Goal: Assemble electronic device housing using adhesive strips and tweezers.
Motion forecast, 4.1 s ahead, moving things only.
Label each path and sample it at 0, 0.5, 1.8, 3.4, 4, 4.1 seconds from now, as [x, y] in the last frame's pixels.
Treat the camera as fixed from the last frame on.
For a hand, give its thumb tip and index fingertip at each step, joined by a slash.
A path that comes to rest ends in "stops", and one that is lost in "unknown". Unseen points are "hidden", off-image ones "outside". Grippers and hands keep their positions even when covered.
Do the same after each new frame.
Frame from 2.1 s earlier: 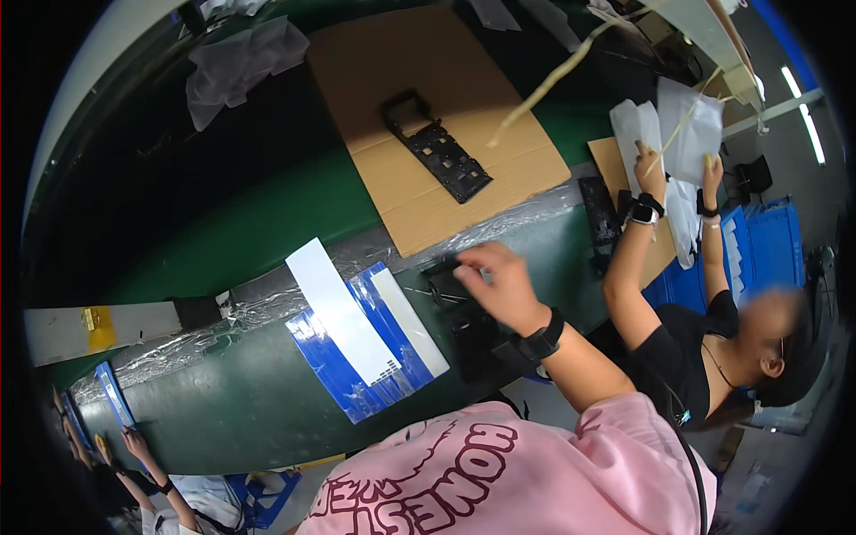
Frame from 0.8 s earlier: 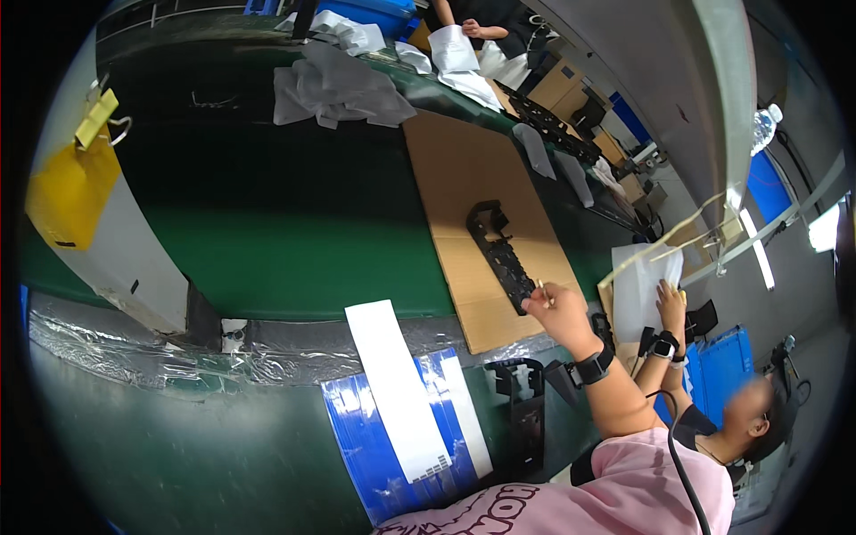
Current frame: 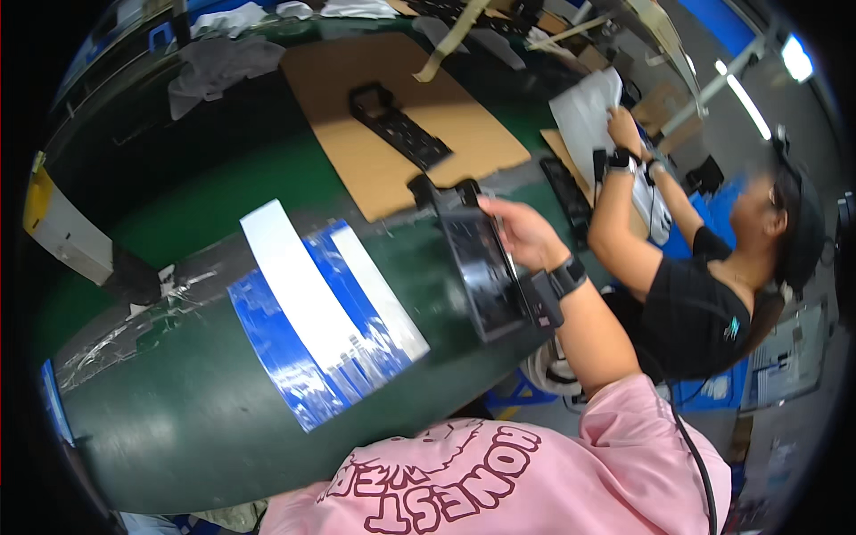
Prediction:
metal tweezers: [508, 261] [481, 373] hidden [588, 395] [602, 384] [609, 386]
black plastic device housing: [471, 261] [425, 409] [520, 438] [511, 465] [531, 451] [537, 449]
left hand: [372, 398]/[377, 383] outside/[328, 511] [520, 455]/[515, 458] [512, 530]/[477, 439] [538, 521]/[509, 432] [549, 518]/[518, 432]
right hand: [484, 201]/[477, 211] [449, 288]/[455, 312] [498, 341]/[489, 350] [559, 429]/[570, 409] [582, 411]/[582, 397] [588, 413]/[588, 399]

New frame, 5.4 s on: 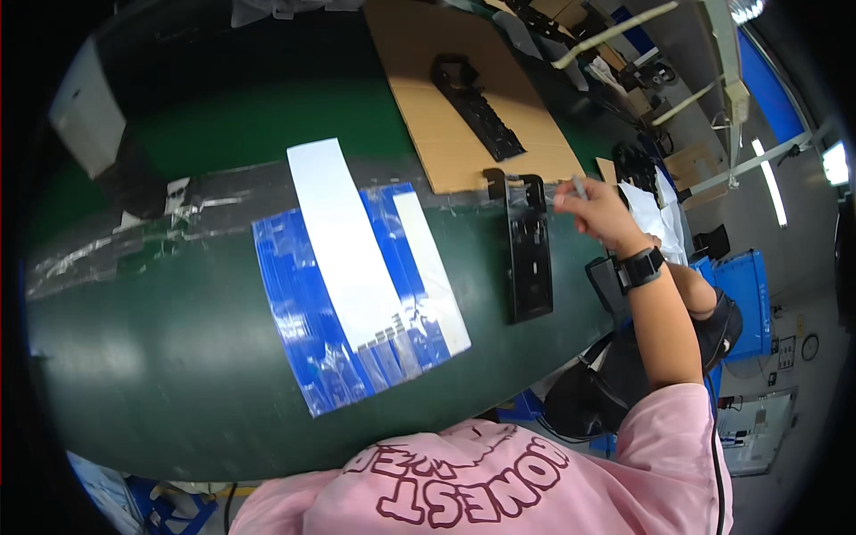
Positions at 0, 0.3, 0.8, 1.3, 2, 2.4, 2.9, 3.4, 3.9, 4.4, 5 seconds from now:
metal tweezers: [580, 191] [640, 366] outside [591, 395] [512, 340] [546, 316] [525, 339] [552, 356] [492, 310] [463, 291] [451, 295]
black plastic device housing: [476, 110] [476, 110] [476, 110] [476, 110] [476, 110] [476, 110] [449, 89] [434, 48] [302, 267] [255, 268] [283, 274]
left hand: [379, 394]/[379, 388] [388, 476]/[388, 470] [387, 458]/[388, 449] [415, 322]/[417, 310] [368, 463]/[369, 448] [443, 325]/[438, 303] [433, 93]/[415, 92] [380, 38]/[387, 47] [251, 265]/[259, 214] [206, 284]/[202, 231] [243, 283]/[240, 236]
right hand: [559, 202]/[561, 202] [602, 372]/[562, 360] outside [562, 423]/[532, 434] [506, 341]/[498, 329] [533, 322]/[511, 319] [524, 345]/[491, 333] [557, 352]/[518, 340] [468, 311]/[449, 298] [448, 288]/[437, 284] [428, 297]/[441, 289]

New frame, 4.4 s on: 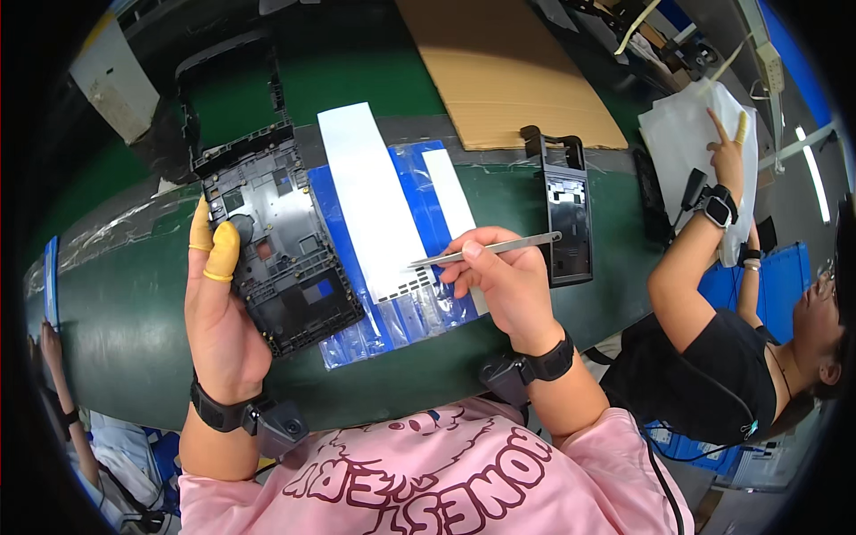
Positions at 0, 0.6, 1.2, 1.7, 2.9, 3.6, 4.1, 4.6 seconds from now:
metal tweezers: [487, 250] [476, 255] [479, 265] [431, 293] [483, 248] [462, 258] [464, 258] [489, 249]
black plastic device housing: [267, 214] [297, 223] [313, 234] [333, 246] [297, 231] [269, 224] [279, 233] [299, 240]
left hand: [222, 230]/[226, 188] [260, 233]/[262, 193] [281, 242]/[283, 197] [289, 257]/[308, 204] [299, 309]/[255, 193] [226, 236]/[237, 188] [221, 226]/[249, 188] [248, 231]/[277, 196]
right hand: [470, 245]/[461, 243] [451, 257]/[466, 249] [467, 265]/[478, 249] [419, 302]/[429, 263] [479, 241]/[489, 221] [444, 259]/[451, 247] [443, 260]/[450, 245] [477, 243]/[483, 227]

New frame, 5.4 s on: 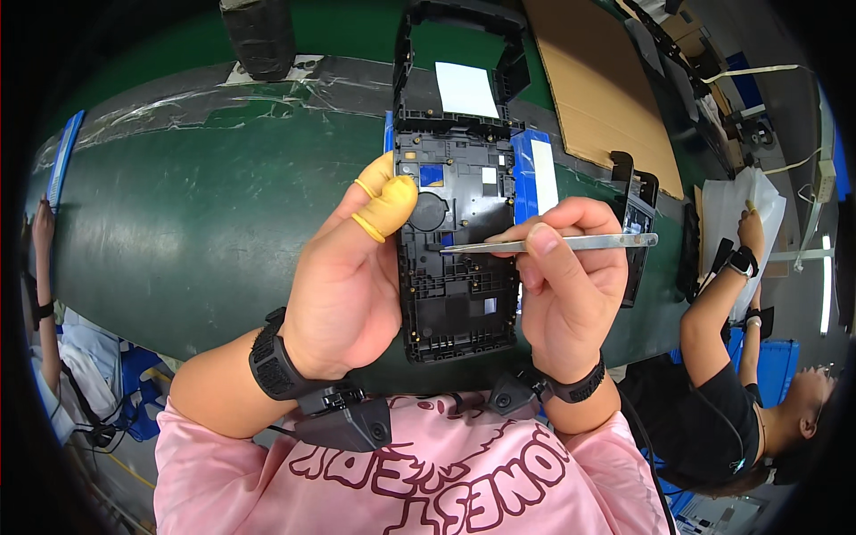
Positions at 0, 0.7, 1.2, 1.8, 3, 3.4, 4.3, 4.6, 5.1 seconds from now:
metal tweezers: [548, 245] [548, 241] [548, 240] [547, 236] [638, 355] [636, 381] [743, 165] [750, 169] [766, 175]
black plastic device housing: [637, 214] [637, 214] [637, 214] [637, 214] [637, 214] [633, 242] [671, 56] [676, 75] [690, 74]
black plastic device housing: [457, 194] [461, 193] hidden hidden outside outside stops
right hand: [540, 238]/[557, 211] [540, 237]/[555, 211] [543, 233]/[556, 207] [537, 230]/[554, 204] [635, 349]/[639, 336] [626, 380]/[626, 367] [714, 182]/[695, 67] [712, 193]/[699, 86] [741, 216]/[709, 90]

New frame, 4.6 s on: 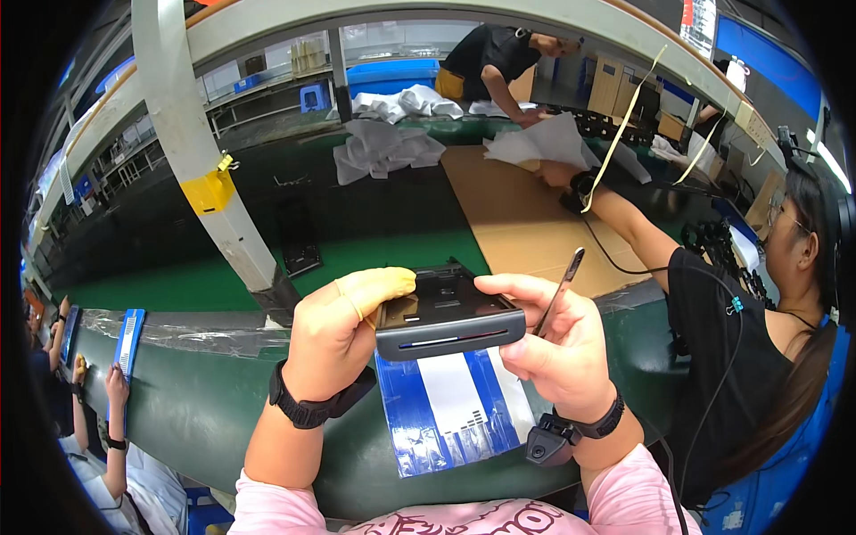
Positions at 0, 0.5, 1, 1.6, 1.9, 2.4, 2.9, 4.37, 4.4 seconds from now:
metal tweezers: [554, 301] [562, 299] [565, 308] [567, 312] [570, 314] [581, 314] stops
black plastic device housing: [441, 308] [444, 304] [445, 309] [440, 312] [449, 313] [453, 316] stops
left hand: [394, 308]/[401, 282] [398, 307]/[400, 283] [380, 305]/[402, 283] [380, 310]/[402, 288] [390, 313]/[405, 288] [394, 316]/[413, 292] [403, 316]/[415, 296] [410, 316]/[420, 297] [410, 315]/[420, 298]
right hand: [502, 353]/[486, 279] [529, 354]/[491, 278] [529, 363]/[494, 285] [523, 372]/[492, 288] [521, 363]/[501, 305] [542, 337]/[506, 304] [541, 367]/[515, 311] [549, 357]/[521, 302] [549, 357]/[521, 303]

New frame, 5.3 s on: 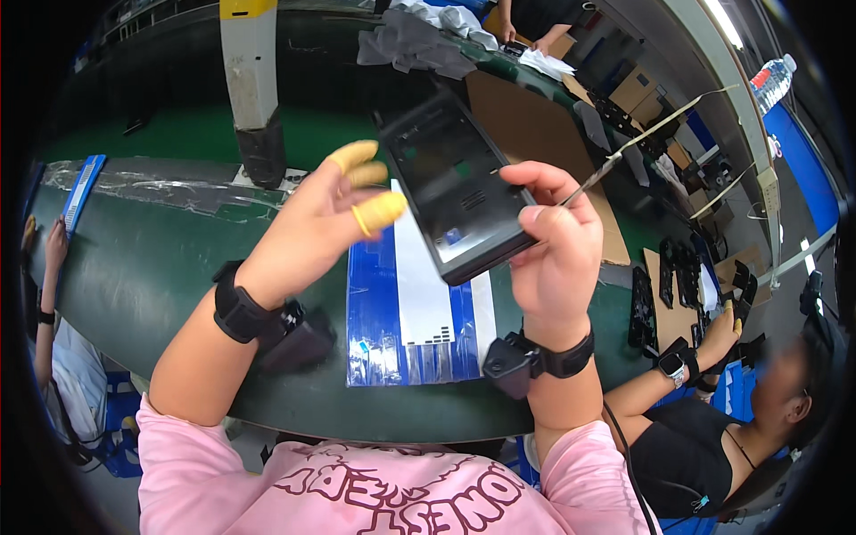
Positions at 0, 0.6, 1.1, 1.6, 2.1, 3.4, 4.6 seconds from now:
metal tweezers: [583, 187] [559, 406] [454, 434] [537, 411] [542, 422] [509, 340] [476, 338]
black plastic device housing: [445, 174] [420, 282] [370, 252] [389, 279] [391, 280] [301, 251] [332, 245]
left hand: [388, 194]/[380, 154] [347, 364]/[348, 270] [351, 318]/[349, 236] [315, 282]/[329, 306] [288, 292]/[326, 301] [259, 242]/[316, 226] [313, 253]/[324, 229]
right hand: [527, 212]/[513, 170] [500, 419]/[534, 321] [423, 395]/[428, 330] [478, 408]/[502, 328] [486, 419]/[508, 336] [542, 303]/[480, 323] [453, 333]/[461, 326]

